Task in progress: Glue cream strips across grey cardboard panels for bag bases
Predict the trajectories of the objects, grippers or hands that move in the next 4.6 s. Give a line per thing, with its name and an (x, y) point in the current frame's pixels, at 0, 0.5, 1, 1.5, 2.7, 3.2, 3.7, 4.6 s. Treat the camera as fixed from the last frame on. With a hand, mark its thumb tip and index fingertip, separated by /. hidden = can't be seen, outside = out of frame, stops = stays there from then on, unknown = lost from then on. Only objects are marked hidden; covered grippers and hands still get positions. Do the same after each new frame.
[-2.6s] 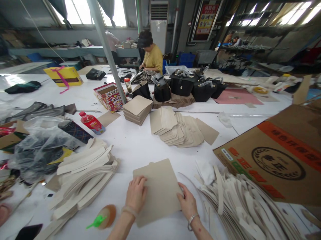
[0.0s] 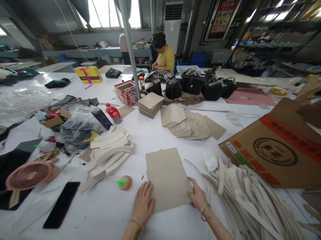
grey cardboard panel: (169, 180) (168, 181) (167, 182) (168, 184) (167, 180) (164, 194) stops
left hand: (152, 200)/(153, 185) (152, 200)/(153, 186) (152, 200)/(152, 186) (152, 203)/(153, 188) (155, 199)/(154, 187) (173, 181)/(171, 186) (171, 183)/(170, 186) (171, 183)/(171, 185)
right hand: (191, 192)/(189, 178) (191, 193)/(189, 179) (192, 196)/(189, 180) (193, 202)/(190, 185) (190, 191)/(185, 181) (181, 196)/(175, 188) (175, 179)/(174, 180) (178, 178)/(176, 181)

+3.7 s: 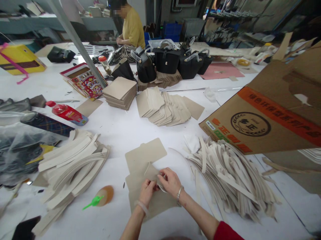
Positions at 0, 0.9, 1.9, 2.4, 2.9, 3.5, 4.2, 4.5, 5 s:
grey cardboard panel: (151, 195) (152, 193) (155, 186) (156, 182) stops
amber glue bottle with green nozzle: (104, 195) (104, 195) (104, 195) (104, 195) (104, 195) (104, 195) (104, 195) (104, 196) (173, 226)
left hand: (156, 180)/(156, 184) (157, 180)/(157, 182) (144, 194)/(142, 183) (139, 193)/(139, 181) (138, 189)/(137, 178) (135, 203)/(135, 190) (113, 217)/(100, 214) (103, 204)/(93, 196) outside/(159, 219)
right hand: (160, 175)/(159, 176) (163, 172)/(161, 175) (170, 177)/(167, 174) (171, 170)/(170, 168) (171, 170)/(170, 160) (176, 180)/(176, 166) (175, 175)/(177, 165) (164, 203)/(163, 194) (175, 226)/(169, 217)

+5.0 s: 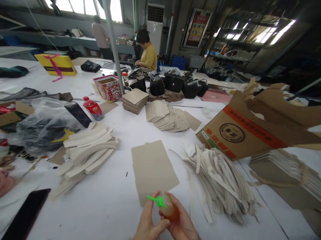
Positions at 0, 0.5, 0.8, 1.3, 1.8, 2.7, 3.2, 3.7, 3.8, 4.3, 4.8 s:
amber glue bottle with green nozzle: (169, 208) (195, 186) (191, 188) (199, 185) (195, 180) (188, 186) (187, 186) (187, 185) (187, 184) (188, 183) (188, 181)
left hand: (166, 222)/(159, 194) (164, 198)/(165, 186) (164, 198)/(165, 187) unknown
right hand: (172, 196)/(167, 193) (194, 187)/(199, 177) (188, 190)/(194, 177) (203, 181)/(198, 175) (199, 180)/(196, 173) (187, 189)/(190, 177) (186, 188)/(189, 176) (185, 186)/(188, 175) (186, 186)/(188, 174) (187, 184)/(189, 174) (189, 179)/(189, 173)

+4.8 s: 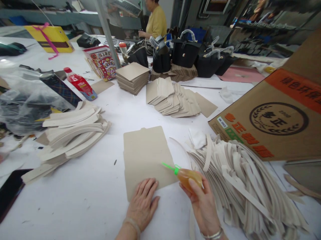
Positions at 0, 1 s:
amber glue bottle with green nozzle: (190, 180) (152, 190)
left hand: (156, 196)/(159, 182) (135, 212)/(140, 198)
right hand: (191, 181)/(193, 171) (148, 197)/(155, 179)

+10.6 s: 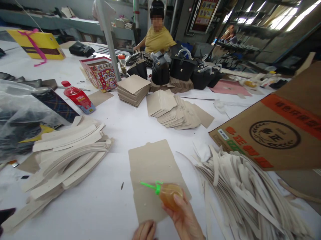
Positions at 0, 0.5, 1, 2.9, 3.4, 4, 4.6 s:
amber glue bottle with green nozzle: (171, 196) (201, 193) (192, 198) hidden hidden outside outside
cream strip: hidden hidden hidden outside (214, 221) outside outside
right hand: (177, 195)/(174, 187) (203, 195)/(206, 186) (192, 201)/(197, 190) outside outside/(216, 239) outside (210, 236)/(214, 236)

